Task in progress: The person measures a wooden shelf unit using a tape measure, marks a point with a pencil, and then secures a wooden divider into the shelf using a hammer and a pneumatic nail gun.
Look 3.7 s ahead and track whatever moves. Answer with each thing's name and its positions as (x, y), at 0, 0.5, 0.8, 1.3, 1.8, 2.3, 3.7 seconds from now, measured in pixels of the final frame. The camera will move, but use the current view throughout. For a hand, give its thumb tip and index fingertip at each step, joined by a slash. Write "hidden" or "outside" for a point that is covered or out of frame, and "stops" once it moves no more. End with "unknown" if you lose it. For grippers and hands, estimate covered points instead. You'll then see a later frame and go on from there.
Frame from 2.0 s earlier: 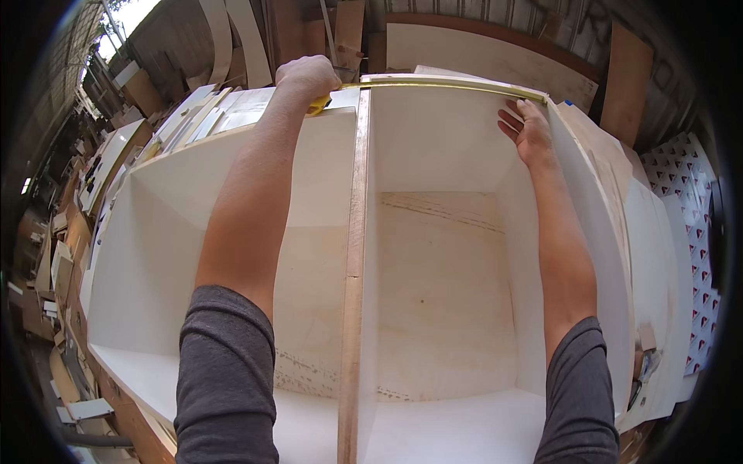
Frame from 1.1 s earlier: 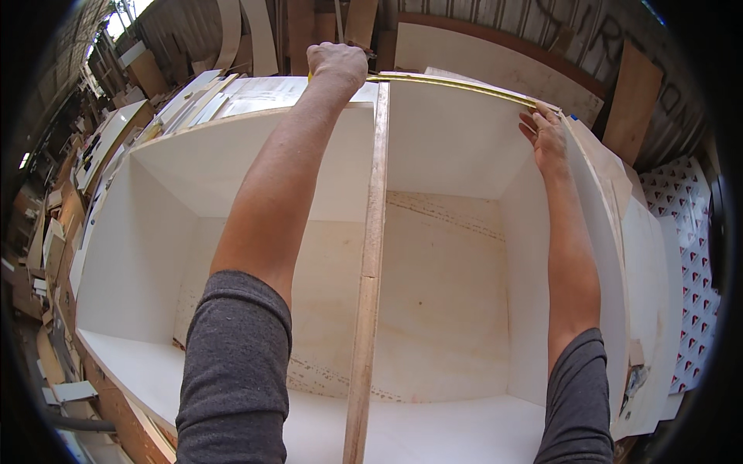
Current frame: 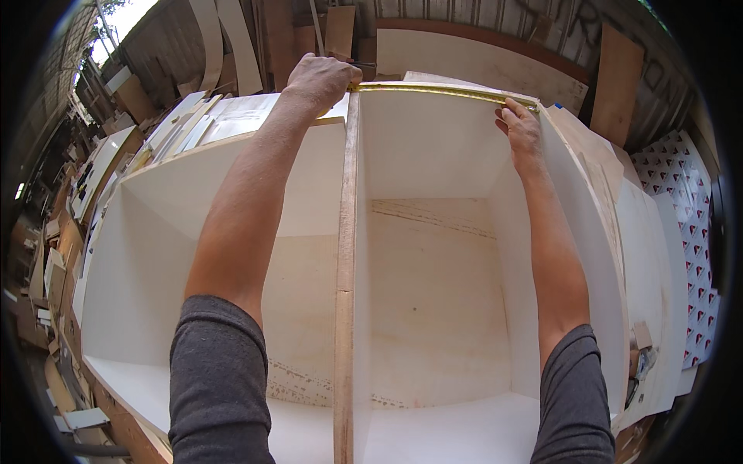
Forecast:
yellow tape measure: (346, 88) (328, 101) (323, 97) (324, 100) stops

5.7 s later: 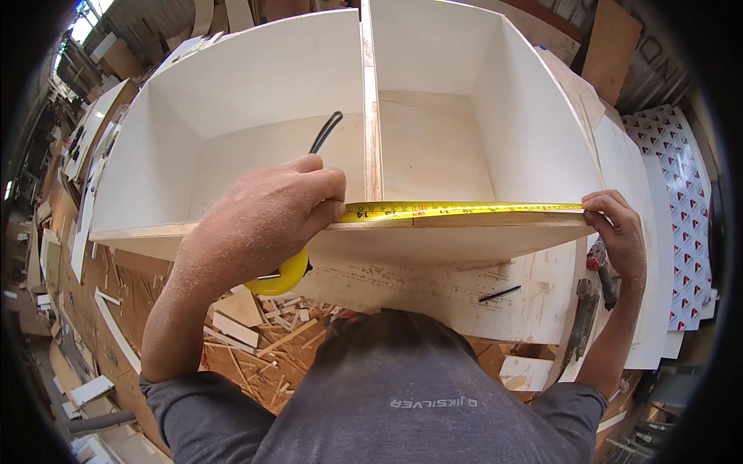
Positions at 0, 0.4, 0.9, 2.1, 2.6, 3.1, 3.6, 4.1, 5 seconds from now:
yellow tape measure: (279, 269) (291, 266) (289, 263) (273, 229) (276, 222) (243, 220) (242, 239) (245, 252) (252, 245)
left hand: (328, 206)/(321, 206) (339, 206)/(318, 213) (341, 208)/(324, 213) (332, 191)/(326, 198) (323, 194)/(319, 201) (319, 185)/(305, 193) (315, 198)/(299, 202) (310, 209)/(296, 211) (321, 202)/(306, 205)
right hand: (590, 213)/(591, 209) (595, 214)/(592, 208) (594, 212)/(592, 206) (591, 201)/(584, 180) (605, 209)/(600, 204) (613, 212)/(610, 207) stops

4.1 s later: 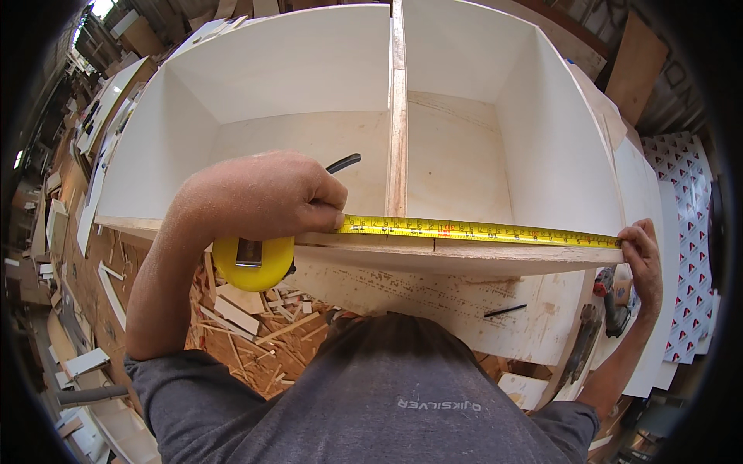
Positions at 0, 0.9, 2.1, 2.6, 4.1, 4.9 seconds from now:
yellow tape measure: (254, 258) (260, 249) (515, 347) (543, 320) hidden hidden
left hand: (327, 221)/(311, 221) (339, 216)/(322, 216) (536, 338)/(554, 310) (443, 258)/(421, 200) (267, 308)/(270, 300) (222, 311)/(227, 306)
right hand: (627, 244)/(624, 242) (627, 243)/(625, 241) (523, 350)/(534, 332) (551, 312)/(552, 310) (472, 170)/(481, 166) (462, 153)/(480, 131)

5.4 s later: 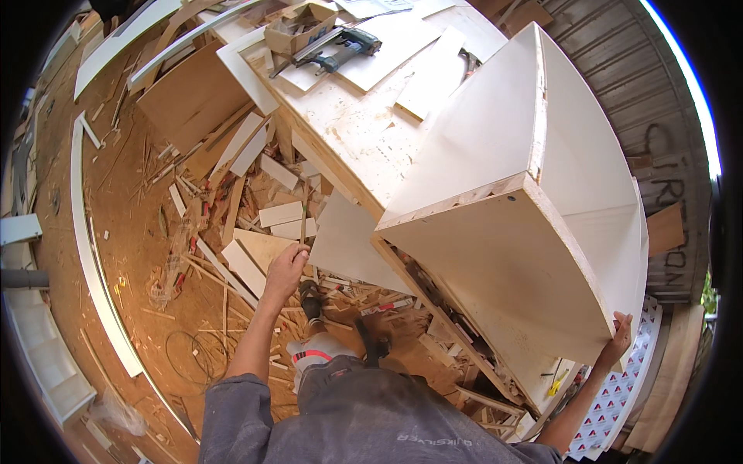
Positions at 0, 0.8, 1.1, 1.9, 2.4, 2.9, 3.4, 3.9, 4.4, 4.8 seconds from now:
claw hammer with orange and black handle: (467, 63) (467, 63) (467, 63) (463, 65) (473, 61) outside hidden (567, 420) (531, 386) (529, 363)
left hand: (305, 253)/(306, 250) (350, 156)/(349, 149) (352, 102)/(350, 98) (350, 103)/(351, 100) (354, 107)/(354, 105) (348, 105)/(348, 104) (336, 99)/(336, 97) (264, 231)/(255, 228) (413, 345)/(411, 339) (497, 364)/(497, 358)
right hand: (629, 316)/(614, 315) (627, 311)/(613, 311) (638, 295)/(634, 292) (463, 67)/(469, 64) (471, 66)/(480, 67) outside unknown

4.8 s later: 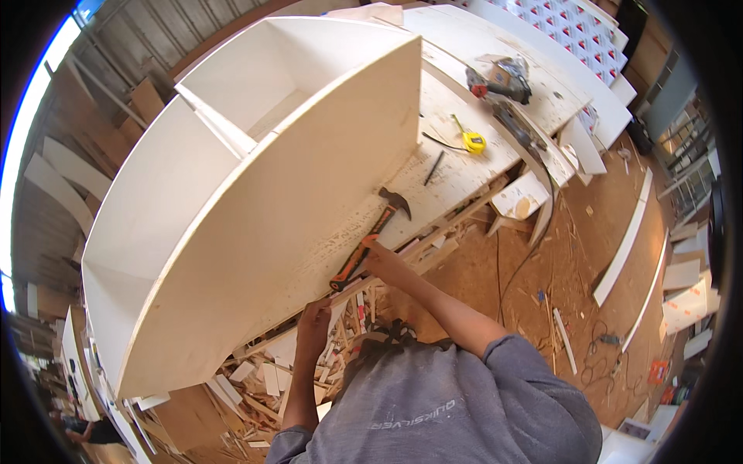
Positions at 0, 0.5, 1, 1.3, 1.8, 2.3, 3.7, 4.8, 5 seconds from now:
yellow tape measure: (474, 143) (474, 143) (474, 143) (474, 143) (476, 148) (473, 150) (206, 35) (172, 108) (173, 108)
claw hammer with orange and black handle: (370, 238) (379, 223) (379, 223) (379, 223) (379, 223) (379, 223) hidden hidden hidden
black pencil: (433, 168) (433, 168) (433, 168) hidden hidden hidden outside (290, 5) (290, 7)
left hand: (328, 309)/(329, 301) (365, 253)/(369, 243) (444, 172)/(446, 166) (446, 141)/(446, 136) (438, 141)/(437, 139) (440, 118)/(438, 113) (215, 0)/(220, 17) (176, 92)/(166, 101) (175, 93)/(166, 101)
right hand: (365, 259)/(365, 242) (461, 179)/(461, 168) (467, 136)/(464, 128) (439, 177)/(431, 172) (474, 149)/(479, 137) (468, 157)/(478, 142) outside (287, 11)/(293, 10) (286, 13)/(293, 12)

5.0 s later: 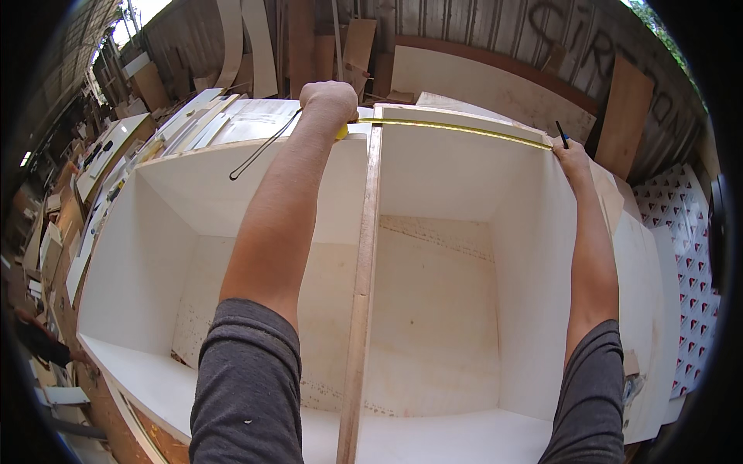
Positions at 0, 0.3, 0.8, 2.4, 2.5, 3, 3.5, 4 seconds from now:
yellow tape measure: (340, 130) (312, 108) (311, 111) (306, 117) (303, 117) (307, 121) (306, 116) (306, 115)
left hand: (356, 118)/(338, 113) (362, 117)/(345, 111) (377, 119)/(346, 110) (379, 113)/(350, 117) (378, 113)/(349, 118) (380, 118)/(350, 124) (378, 120)/(346, 122) (378, 122)/(344, 117)

